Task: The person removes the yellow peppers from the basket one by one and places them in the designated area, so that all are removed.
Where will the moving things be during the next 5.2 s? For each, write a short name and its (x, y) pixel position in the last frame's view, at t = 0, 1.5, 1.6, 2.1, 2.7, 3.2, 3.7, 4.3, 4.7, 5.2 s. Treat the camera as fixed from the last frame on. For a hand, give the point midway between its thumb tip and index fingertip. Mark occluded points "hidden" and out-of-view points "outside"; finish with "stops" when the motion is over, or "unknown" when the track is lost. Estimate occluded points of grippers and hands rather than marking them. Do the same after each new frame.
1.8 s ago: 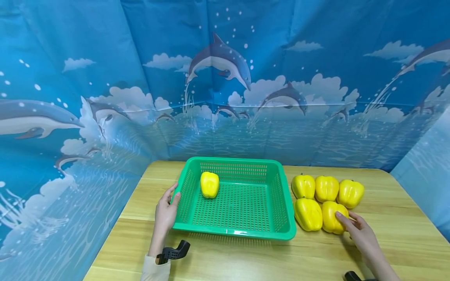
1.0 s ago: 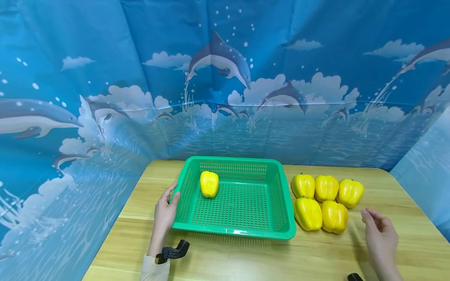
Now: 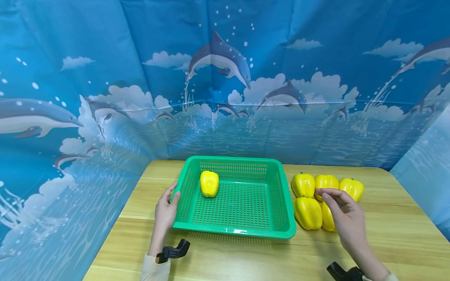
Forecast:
right hand: (329, 192) (255, 184) (251, 183) (238, 179) (226, 176) (219, 177) (218, 179) (216, 180) stops

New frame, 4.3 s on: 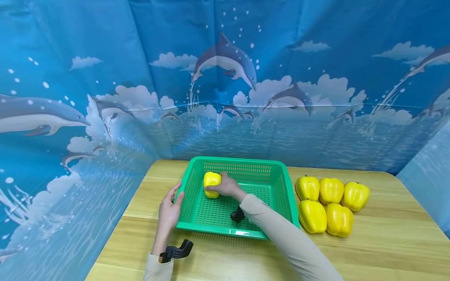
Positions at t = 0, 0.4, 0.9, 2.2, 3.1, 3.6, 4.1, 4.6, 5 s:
yellow bell pepper: (212, 184) (212, 186) (212, 187) (213, 188) (231, 180) (256, 180) (279, 188) (308, 194) (334, 200)
right hand: (220, 181) (220, 183) (220, 184) (223, 183) (241, 174) (265, 173) (289, 180) (318, 186) (344, 191)

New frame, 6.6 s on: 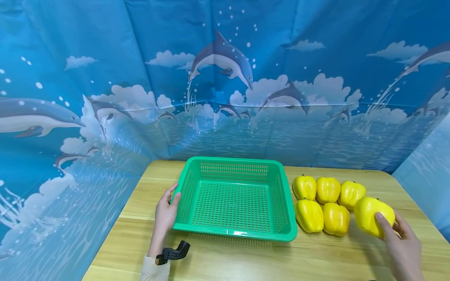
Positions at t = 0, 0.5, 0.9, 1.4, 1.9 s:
yellow bell pepper: (374, 217) (374, 220) (368, 223) stops
right hand: (393, 212) (393, 218) (389, 219) (387, 221) (386, 221)

